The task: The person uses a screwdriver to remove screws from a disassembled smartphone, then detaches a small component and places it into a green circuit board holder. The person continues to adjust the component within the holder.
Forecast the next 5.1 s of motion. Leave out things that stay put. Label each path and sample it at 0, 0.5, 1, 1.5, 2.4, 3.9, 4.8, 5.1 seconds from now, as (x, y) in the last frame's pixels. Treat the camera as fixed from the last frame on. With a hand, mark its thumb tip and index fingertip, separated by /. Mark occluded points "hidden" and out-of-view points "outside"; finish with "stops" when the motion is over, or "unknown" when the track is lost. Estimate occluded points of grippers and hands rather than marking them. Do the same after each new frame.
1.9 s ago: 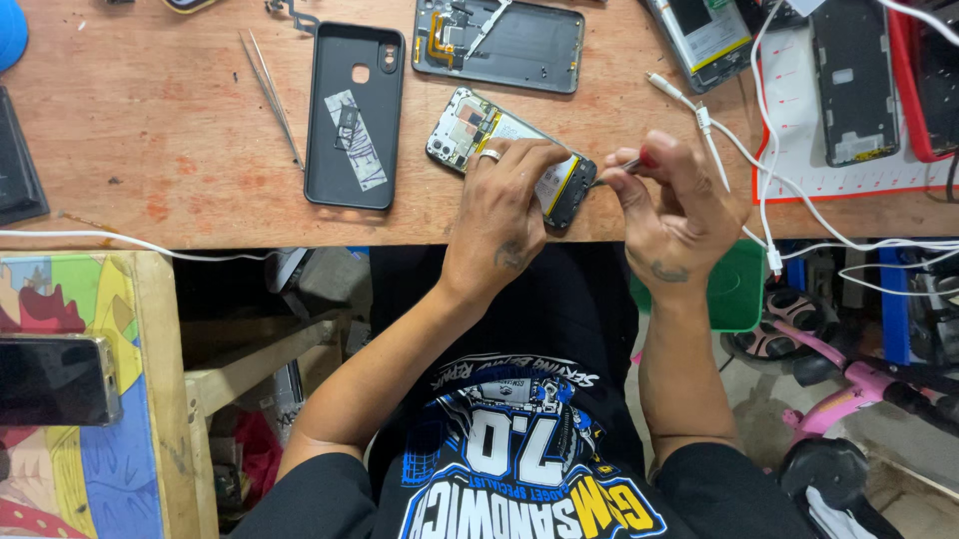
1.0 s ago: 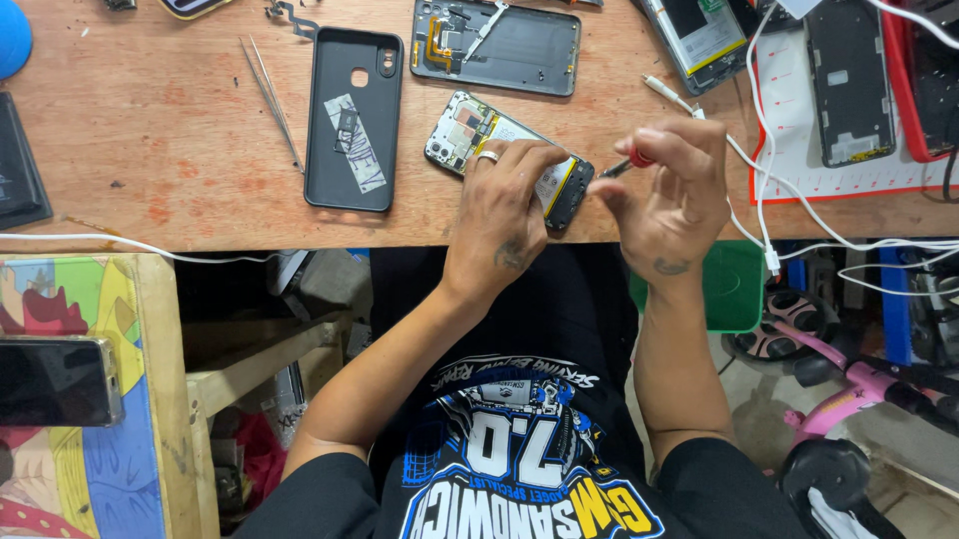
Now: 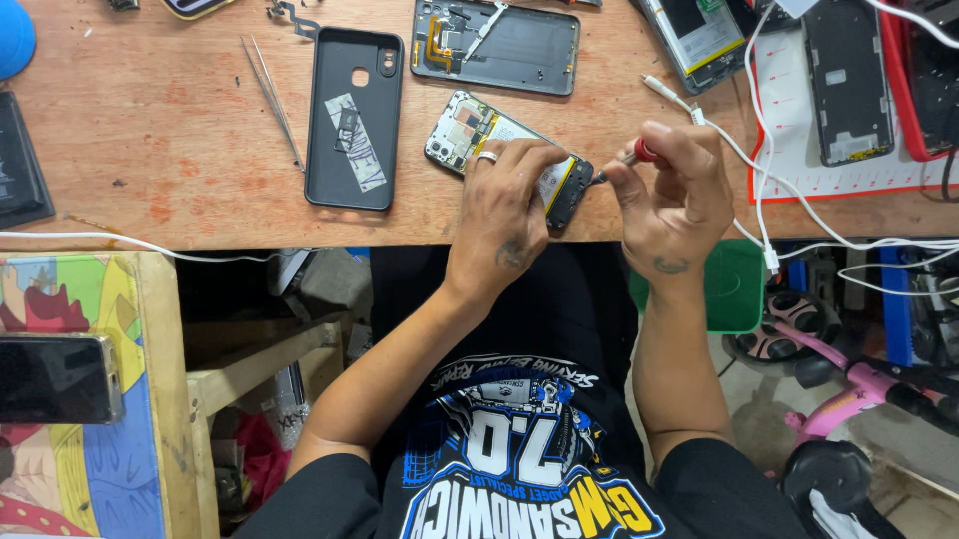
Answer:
red-capped precision screwdriver: (623, 163) (633, 157) (672, 162) (669, 163) (636, 119) (613, 177) stops
left hand: (538, 194)/(562, 156) (542, 189)/(563, 159) (593, 196)/(584, 185) (586, 193)/(573, 181) (520, 60)/(530, 54) (563, 188)/(569, 163) (543, 186)/(573, 169) (541, 194)/(572, 169)
right hand: (604, 163)/(651, 115) (620, 164)/(668, 124) (660, 162)/(723, 130) (661, 164)/(720, 132) (624, 124)/(680, 85) (600, 191)/(634, 147) (614, 176)/(648, 138) (614, 176)/(642, 137)

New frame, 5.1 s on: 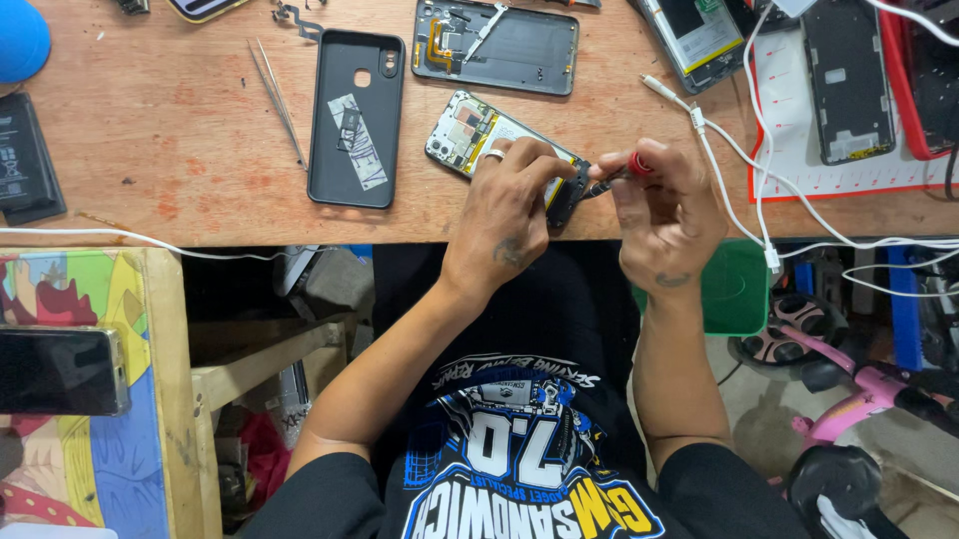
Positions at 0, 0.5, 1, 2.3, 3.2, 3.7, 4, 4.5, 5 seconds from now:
red-capped precision screwdriver: (616, 177) (617, 175) (640, 167) (625, 178) (667, 99) (631, 168) (601, 201) (588, 193) (593, 192)
opened smartphone with exposed battery: (506, 157) (507, 159) (507, 160) (506, 161) (517, 176) (506, 158) stops
left hand: (540, 198)/(570, 173) (538, 200)/(568, 175) (567, 216)/(571, 185) (574, 215)/(567, 184) (533, 74)/(532, 70) (545, 193)/(571, 176) (534, 203)/(558, 180) (538, 209)/(553, 182) (542, 210)/(554, 181)
right hand: (612, 179)/(639, 140) (587, 197)/(643, 147) (628, 178)/(686, 130) (613, 187)/(662, 146) (653, 105)/(738, 63) (623, 178)/(687, 128) (587, 215)/(633, 170) (573, 207)/(612, 165) (573, 203)/(617, 163)

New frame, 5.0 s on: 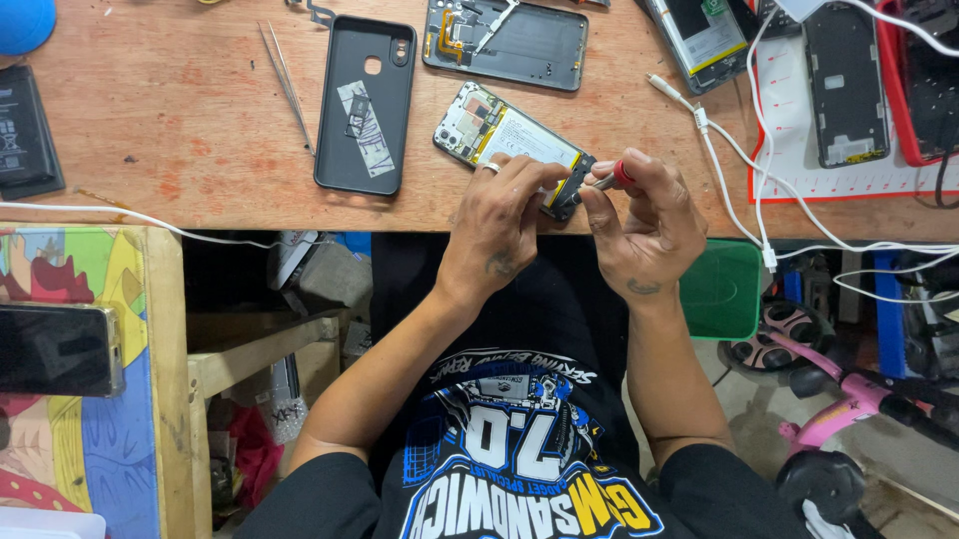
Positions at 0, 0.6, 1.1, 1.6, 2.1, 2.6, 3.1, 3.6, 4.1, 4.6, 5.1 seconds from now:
red-capped precision screwdriver: (604, 183) (592, 186) (589, 193) (582, 185) (587, 178) (589, 172) (580, 184) (588, 183) (595, 187) (606, 170) (639, 156)
right hand: (583, 194)/(630, 154) (564, 196)/(610, 166) (564, 208)/(612, 168) (579, 201)/(598, 161) (587, 193)/(603, 157) (586, 192)/(608, 152) (557, 208)/(600, 154) (579, 196)/(603, 159) (565, 196)/(609, 160) (597, 181)/(639, 135) (640, 156)/(694, 119)

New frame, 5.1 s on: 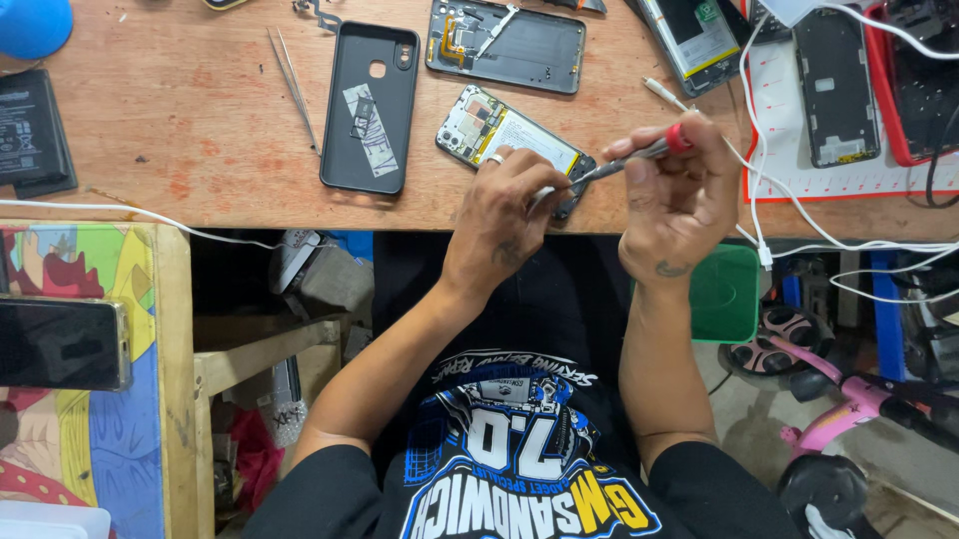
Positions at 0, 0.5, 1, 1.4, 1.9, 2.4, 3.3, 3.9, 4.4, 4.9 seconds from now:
red-capped precision screwdriver: (635, 157) (680, 127) (629, 180) (609, 191) (602, 191) (594, 193) (591, 187) (603, 192) (604, 187) (598, 184)
left hand: (564, 194)/(563, 186) (543, 72)/(559, 59) (543, 186)/(575, 165) (538, 194)/(566, 176) stops
right hand: (636, 158)/(687, 122) (677, 127)/(747, 94) (623, 187)/(668, 149) (600, 203)/(637, 167) (589, 206)/(625, 169) (579, 204)/(614, 174) (587, 201)/(610, 164) (585, 199)/(620, 170) (618, 192)/(628, 162) (582, 191)/(616, 150)

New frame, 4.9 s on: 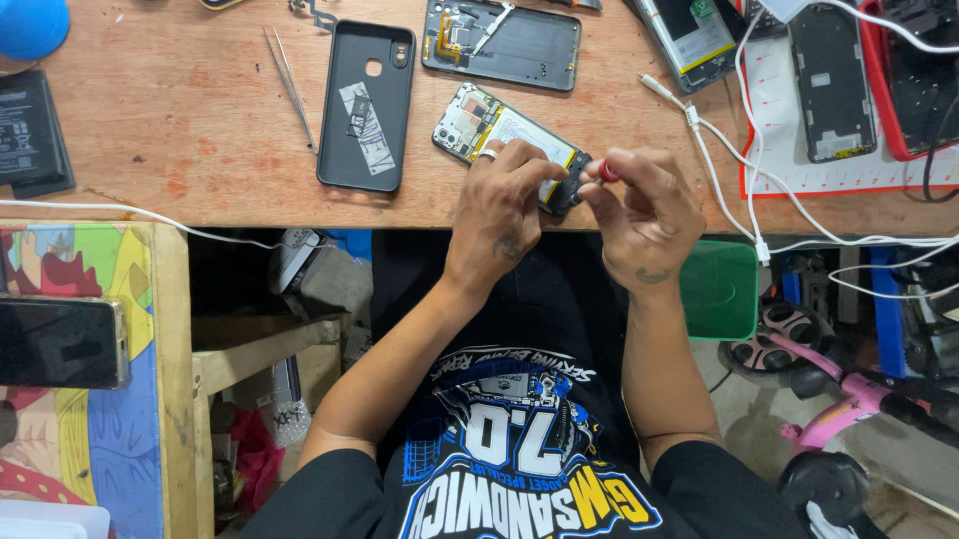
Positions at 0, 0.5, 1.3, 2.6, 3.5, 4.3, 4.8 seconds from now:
red-capped precision screwdriver: (595, 180) (612, 166) (638, 168) (597, 149) (564, 160) (572, 106) (579, 86)
opened smartphone with exposed battery: (511, 150) (512, 150) (512, 150) (506, 149) (500, 139) stops
left hand: (537, 185)/(562, 172) (529, 194)/(563, 177) (553, 217)/(558, 215) (578, 223)/(556, 145) (546, 214)/(541, 165) stops
right hand: (579, 187)/(612, 145) (604, 181)/(644, 133) (637, 174)/(683, 136) (593, 169)/(580, 154) (579, 188)/(568, 165) (588, 122)/(588, 102) (566, 173)/(572, 154)

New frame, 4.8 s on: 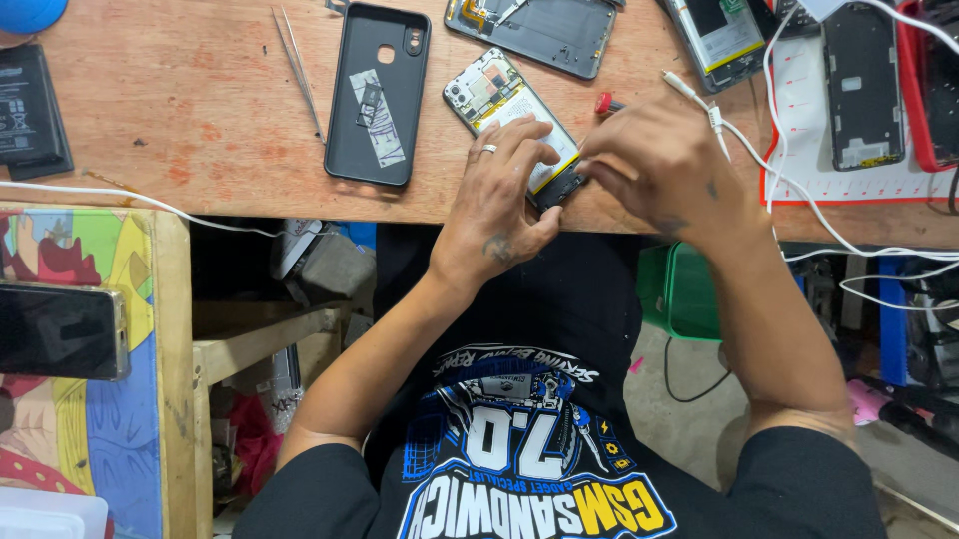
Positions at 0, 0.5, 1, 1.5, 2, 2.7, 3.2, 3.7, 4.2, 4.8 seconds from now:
left hand: (556, 214)/(552, 162) (551, 214)/(549, 168) (552, 213)/(552, 168) (550, 215)/(550, 165) (553, 213)/(550, 166) (552, 215)/(551, 170) (551, 213)/(550, 168) (554, 216)/(551, 163) (553, 215)/(549, 164) (513, 191)/(540, 138)
right hand: (587, 173)/(595, 154) (583, 193)/(582, 182) (584, 196)/(577, 184) (578, 210)/(567, 191) (561, 223)/(568, 197) (599, 166)/(606, 147) (583, 190)/(595, 169) (598, 190)/(585, 170) (592, 196)/(585, 164) (570, 206)/(560, 184)

